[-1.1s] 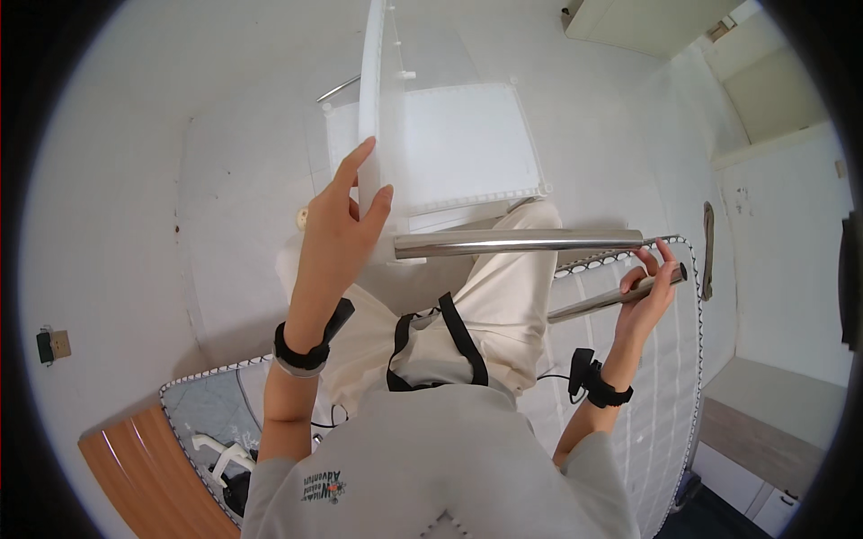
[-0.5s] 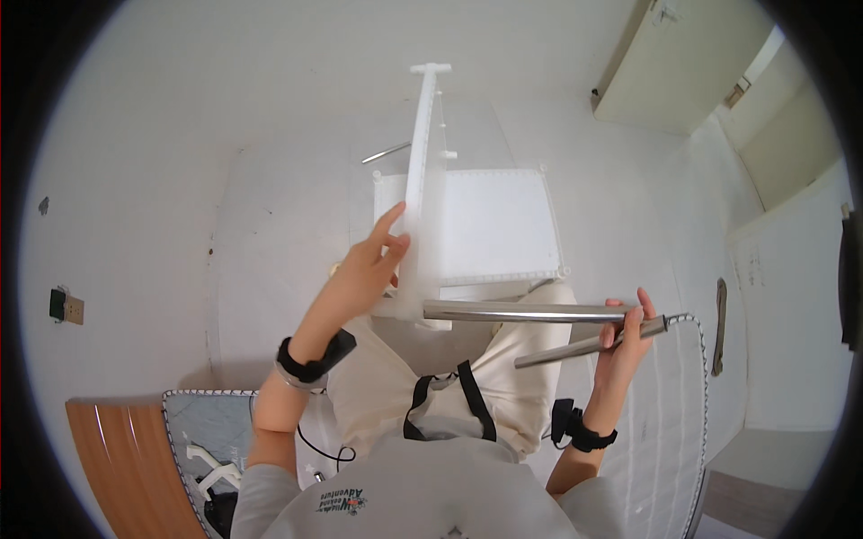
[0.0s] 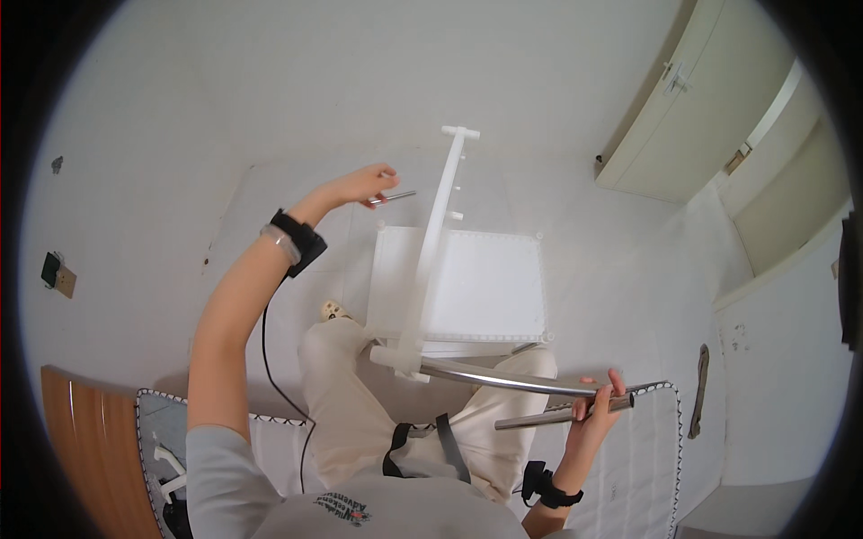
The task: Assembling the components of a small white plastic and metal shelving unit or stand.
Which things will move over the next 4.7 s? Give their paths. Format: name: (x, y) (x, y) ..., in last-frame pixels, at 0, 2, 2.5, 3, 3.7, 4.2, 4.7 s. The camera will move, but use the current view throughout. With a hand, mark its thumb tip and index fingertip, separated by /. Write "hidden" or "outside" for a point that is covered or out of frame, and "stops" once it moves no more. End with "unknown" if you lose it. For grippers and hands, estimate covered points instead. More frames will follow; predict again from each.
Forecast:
white plastic shelf tray: (431, 249) (429, 191) (428, 203) (444, 231) (440, 230) (436, 231) (433, 237)
chrome metal tube: (512, 381) (498, 327) (482, 342) (477, 356) stops
chrome metal tube: (566, 415) (546, 362) (579, 352) (592, 270) (601, 250) (597, 242) (584, 247)
left hand: (400, 178)/(396, 178) (433, 60)/(412, 27) (432, 216)/(413, 164) (445, 246)/(433, 191) (474, 168)/(473, 155) (468, 173)/(476, 166) (459, 175)/(479, 165)
right hand: (609, 384)/(613, 370) (565, 326)/(572, 313) (589, 317)/(593, 309) (519, 250)/(524, 221) (512, 236)/(512, 203) (499, 233)/(508, 208) (488, 235)/(500, 214)

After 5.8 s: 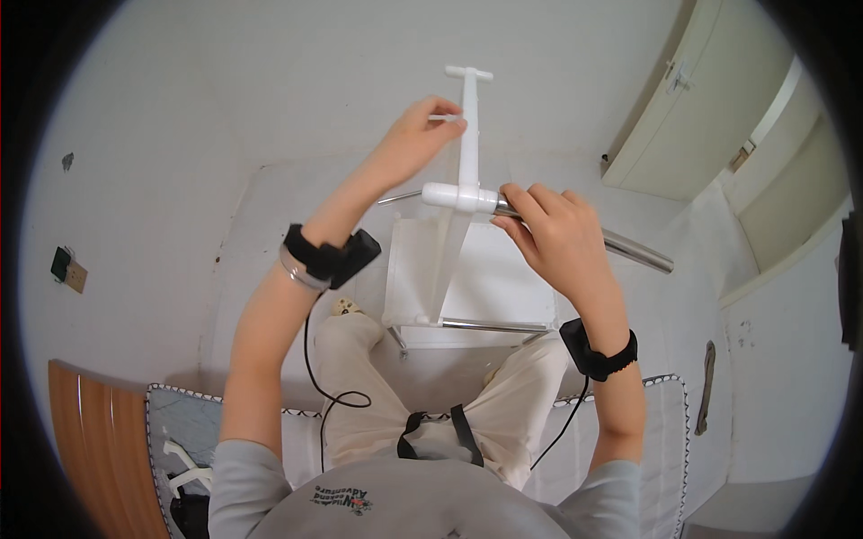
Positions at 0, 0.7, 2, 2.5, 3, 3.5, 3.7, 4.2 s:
white plastic shelf tray: (460, 216) (468, 225) (450, 235) (441, 247) (424, 257) (422, 270) (425, 273) (431, 266)
chrome metal tube: (494, 326) (504, 338) (496, 223) hidden hidden hidden hidden (461, 233)
chrome metal tube: (589, 234) (601, 280) (520, 346) (488, 349) (467, 373) (458, 377) (459, 375) (451, 363)
chrome metal tube: hidden hidden hidden (300, 531) (300, 531) (300, 531) (306, 530) (247, 372)
left hand: (464, 124)/(460, 116) (458, 69)/(460, 83) (445, 191)/(455, 182) (445, 324)/(450, 308) (399, 333)/(397, 295) (307, 504)/(301, 499) (317, 496)/(310, 491) (310, 380)/(307, 358)
right hand: (499, 219)/(512, 199) (507, 273)/(519, 243) (472, 349)/(458, 341) (474, 353)/(469, 337) (448, 305)/(470, 301) (439, 309)/(457, 314) (447, 313)/(462, 320) (495, 340)/(499, 348)

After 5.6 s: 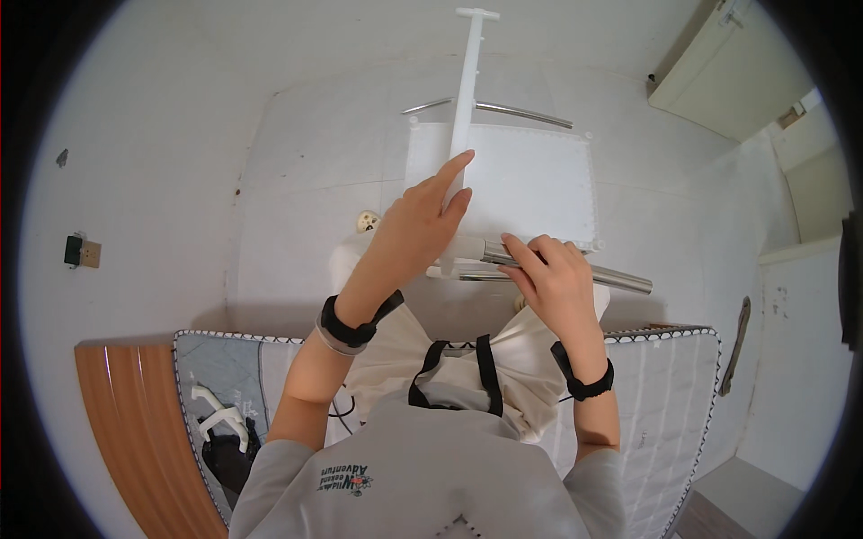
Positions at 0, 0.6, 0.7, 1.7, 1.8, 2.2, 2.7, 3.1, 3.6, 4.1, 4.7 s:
white plastic shelf tray: (456, 148) (443, 145) (441, 144) (438, 143) (432, 149) (442, 193) (436, 205) (437, 204) (430, 197) (452, 152) (473, 180)
chrome metal tube: (523, 115) (516, 112) (516, 110) (496, 109) (479, 113) hidden hidden hidden hidden (514, 135) (582, 164)
chrome metal tube: (502, 278) (494, 278) (494, 278) (481, 279) (470, 283) (474, 311) (474, 310) (476, 310) (463, 302) (471, 284) (531, 293)
chrome metal tube: (569, 268) (565, 265) (564, 265) (532, 257) (515, 261) (547, 274) (534, 227) (537, 227) (548, 264) (519, 273) (548, 244)
left hand: (467, 198)/(463, 162) (450, 197)/(459, 158) (446, 200)/(456, 161) (413, 197)/(407, 164) (358, 218)/(357, 193) (240, 374)/(233, 367) (371, 464)/(357, 476) (361, 468)/(354, 482) (240, 371)/(234, 366) (458, 220)/(462, 185) (411, 183)/(422, 161)
right hand: (510, 270)/(512, 242) (488, 260)/(488, 231) (483, 260)/(489, 233) (472, 259)/(494, 246) (470, 253)/(489, 230) (513, 241)/(534, 221) (503, 224)/(534, 210) (508, 220)/(531, 203) (504, 235)/(520, 212) (468, 278)/(482, 232) (685, 460)/(691, 457)

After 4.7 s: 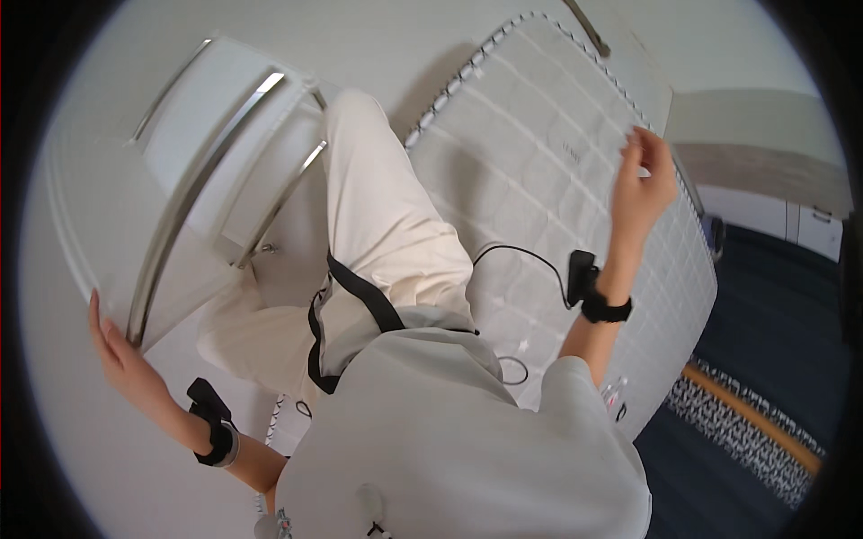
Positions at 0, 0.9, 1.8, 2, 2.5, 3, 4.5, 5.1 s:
white plastic shelf tray: (128, 236) (140, 247) (91, 293) (83, 313) (79, 304) (101, 264) outside (422, 529)
chrome metal tube: (169, 88) (194, 82) (86, 149) (58, 214) (57, 261) (78, 207) outside outside
chrome metal tube: (280, 202) (268, 201) (218, 246) (188, 297) (185, 337) (212, 291) (308, 482) (355, 472)
chrome metal tube: (189, 189) (88, 230) (178, 238) (160, 244) (175, 226) (172, 231) (267, 477) (379, 515)
left hand: (108, 318)/(98, 291) (91, 348)/(82, 317) (110, 362)/(93, 337) (117, 337)/(94, 321) (125, 346)/(89, 338) (221, 320)/(189, 307) (362, 494)/(361, 499) (425, 481)/(426, 486)
right hand: (633, 141)/(635, 131) (482, 370)/(473, 375) (471, 154)/(461, 150) (204, 186)/(167, 165) (178, 269)/(161, 266) (173, 272)/(159, 269) (295, 518)/(301, 538) (284, 468)/(282, 479)

